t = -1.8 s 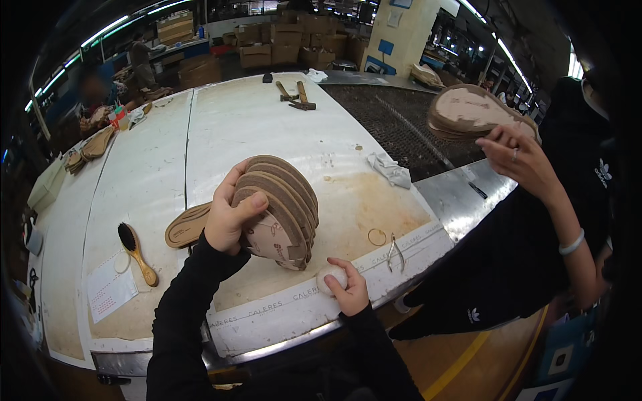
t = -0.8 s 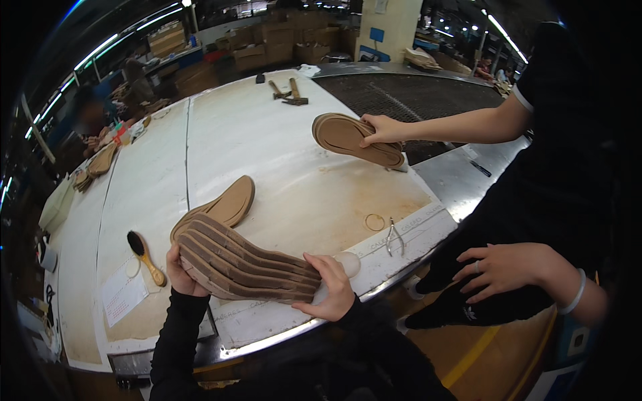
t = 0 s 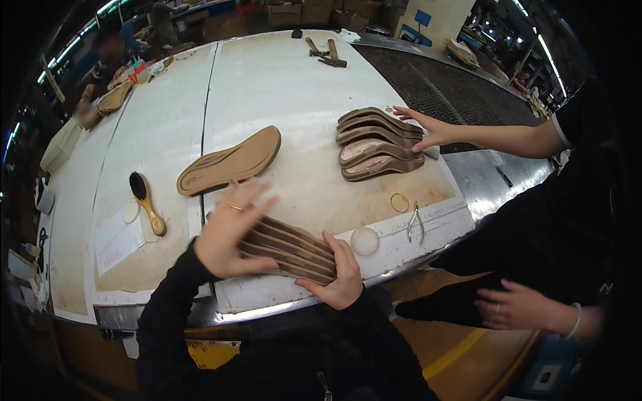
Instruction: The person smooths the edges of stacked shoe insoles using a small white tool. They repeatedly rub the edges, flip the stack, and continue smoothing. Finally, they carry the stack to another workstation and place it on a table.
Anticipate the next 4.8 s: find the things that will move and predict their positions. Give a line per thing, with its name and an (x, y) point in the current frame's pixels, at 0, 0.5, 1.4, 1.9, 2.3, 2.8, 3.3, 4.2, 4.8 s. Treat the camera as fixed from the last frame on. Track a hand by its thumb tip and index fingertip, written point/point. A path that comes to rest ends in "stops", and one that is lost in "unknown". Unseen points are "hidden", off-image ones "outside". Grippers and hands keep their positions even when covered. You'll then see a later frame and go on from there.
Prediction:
thick stack of brown insoles: (276, 246) (273, 237) stops
small round white smoothing pad: (364, 241) (364, 241) (351, 257) (342, 255) (336, 254) (347, 248) (328, 246) (321, 239) (340, 262)
left hand: (274, 262)/(276, 197) (310, 286)/(310, 229) (310, 289)/(305, 233) (310, 286)/(305, 232) (311, 286)/(324, 206) (311, 285)/(323, 196) stops
right hand: (299, 281)/(325, 232) (376, 246)/(382, 222) (345, 260)/(354, 259) (336, 259)/(340, 258) (333, 257)/(339, 256) (337, 254)/(348, 255) (324, 251)/(332, 251) (318, 246)/(326, 247) (340, 267)/(349, 265)

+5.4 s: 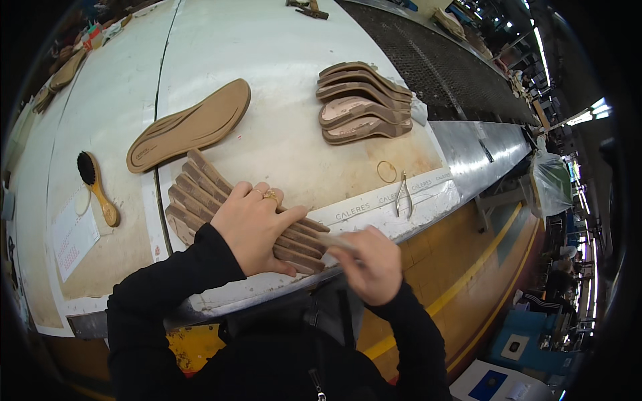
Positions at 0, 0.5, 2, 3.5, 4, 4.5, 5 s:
thick stack of brown insoles: (243, 218) (245, 217) (245, 218) (246, 220) (247, 217) (243, 218) (344, 245)
small round white smoothing pad: (336, 243) (337, 252) (319, 249) (336, 270) (331, 228) (337, 237) (468, 228)
left hand: (294, 273)/(302, 212) (292, 274)/(298, 215) (292, 274)/(297, 215) (289, 274)/(295, 216) (291, 274)/(296, 214) (299, 279)/(311, 218) (365, 303)/(385, 206)
right hand: (332, 251)/(335, 241) (329, 253)/(332, 250) (315, 256)/(322, 252) (323, 270)/(329, 266) (328, 233)/(332, 230) (333, 241)/(340, 242) (450, 241)/(458, 224)

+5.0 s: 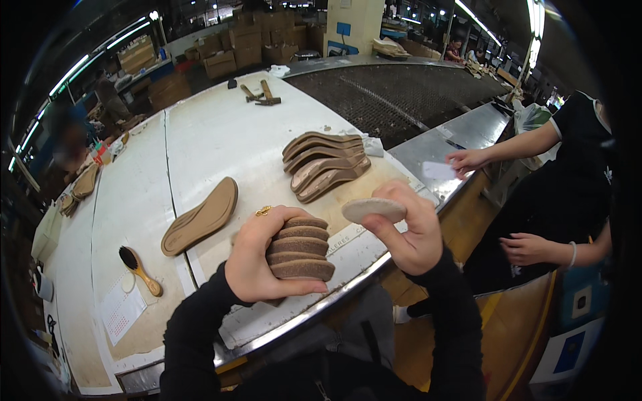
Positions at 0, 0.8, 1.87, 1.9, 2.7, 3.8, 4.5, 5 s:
thick stack of brown insoles: (293, 253) (268, 249) (292, 270) (292, 270) (276, 257) (274, 258) (271, 249) (275, 259)
small round white smoothing pad: (373, 211) (325, 237) (269, 222) (273, 222) (311, 229) (287, 234) (344, 264) (322, 231)
left hand: (326, 291)/(312, 222) (289, 273)/(269, 202) (315, 300)/(299, 224) (316, 301)/(299, 226) (301, 286)/(280, 212) (302, 287)/(280, 213) (289, 282)/(272, 205) (290, 297)/(282, 217)
right hand: (360, 225)/(366, 212) (322, 248)/(328, 238) (286, 238)/(291, 220) (286, 240)/(290, 221) (305, 244)/(311, 229) (283, 253)/(290, 234) (334, 273)/(336, 265) (308, 241)/(319, 233)

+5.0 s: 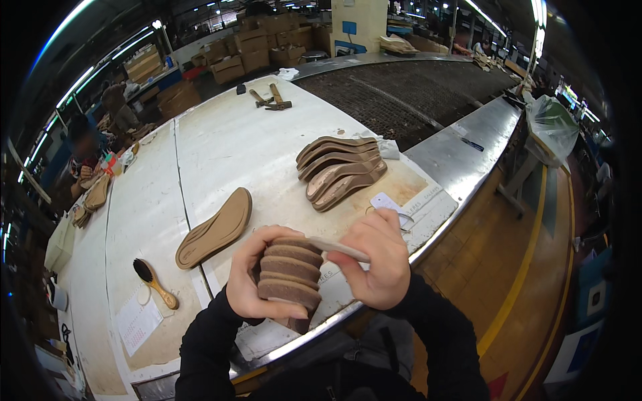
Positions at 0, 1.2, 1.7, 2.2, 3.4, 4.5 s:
thick stack of brown insoles: (290, 279) (305, 292) (304, 292) (292, 285) (279, 273) (284, 282)
small round white smoothing pad: (338, 249) (332, 253) (322, 256) (367, 259) (334, 248) (309, 244)
left hand: (306, 317)/(296, 234) (323, 331)/(321, 254) (321, 334)/(320, 251) (310, 328)/(310, 245) (274, 296)/(272, 218) (284, 308)/(277, 225)
right hand: (324, 258)/(335, 251) (333, 268)/(352, 259) (318, 266)/(330, 257) (361, 271)/(370, 265) (324, 253)/(331, 250) (308, 253)/(315, 246)

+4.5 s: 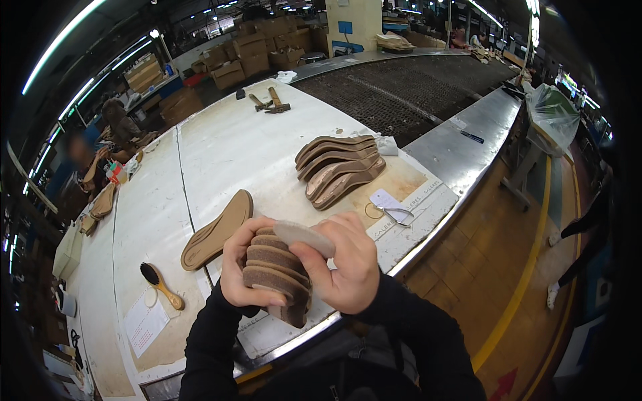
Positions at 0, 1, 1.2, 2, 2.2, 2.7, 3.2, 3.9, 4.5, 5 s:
thick stack of brown insoles: (277, 274) (240, 274) (179, 240) (181, 197) stops
thin stack of two brown insoles: (217, 231) (217, 231) (217, 231) (217, 231) (217, 231) (234, 225) (312, 247) (317, 287) (321, 265) (308, 249)
small round white smoothing pad: (303, 239) (352, 246) (355, 251) (348, 255) (348, 255) (348, 250) (375, 238) (381, 241) (387, 244) (327, 265)
left hand: (282, 303)/(275, 223) (262, 302)/(232, 226) (196, 262)/(143, 189) (188, 233)/(175, 218) (190, 231)/(176, 222) (232, 259)/(217, 231) (303, 290)/(290, 238) (278, 295)/(308, 284) (324, 291)/(324, 264) (334, 280)/(330, 258)
right hand: (303, 247)/(309, 241) (348, 250)/(349, 249) (351, 256)/(355, 255) (344, 259)/(355, 263) (344, 259)/(354, 264) (346, 253)/(351, 249) (374, 239)/(377, 222) (354, 281)/(345, 250) (380, 255)/(376, 235) (331, 273)/(340, 264)

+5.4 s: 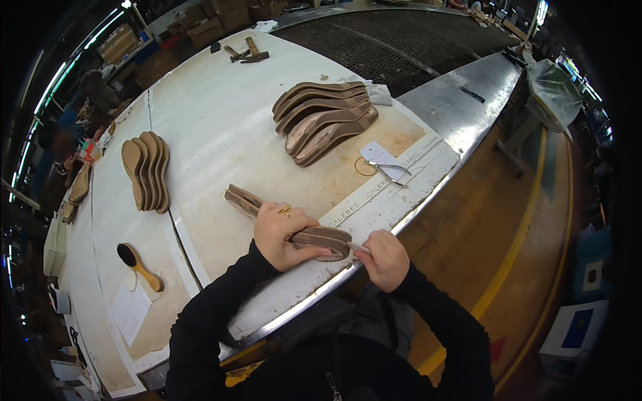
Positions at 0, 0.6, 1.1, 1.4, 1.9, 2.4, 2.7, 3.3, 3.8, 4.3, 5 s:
thin stack of two brown insoles: (296, 229) (296, 230) (292, 232) (294, 234) (293, 235) (312, 235) (313, 243) (308, 242) (291, 236) (308, 257) (289, 228)
small round white smoothing pad: (359, 249) (359, 248) (318, 228) (368, 243) (363, 252) (382, 239) (359, 249) (379, 250) (353, 242) (386, 228) (360, 252)
left hand: (328, 255)/(315, 230) (326, 255)/(313, 232) (320, 256)/(310, 232) (322, 258)/(309, 235) (316, 259)/(311, 235) (349, 264)/(345, 231) (347, 268)/(345, 234) (340, 270)/(328, 228) (317, 259)/(300, 212) (336, 289)/(333, 237) (306, 250)/(293, 200)
right hand: (356, 258)/(367, 255) (354, 258)/(364, 253) (319, 236)/(326, 228) (364, 245)/(373, 242) (357, 255)/(368, 252) (368, 246)/(380, 234) (355, 256)/(368, 247) (343, 253)/(364, 245) (328, 246)/(353, 240) (362, 239)/(382, 226) (350, 259)/(362, 252)

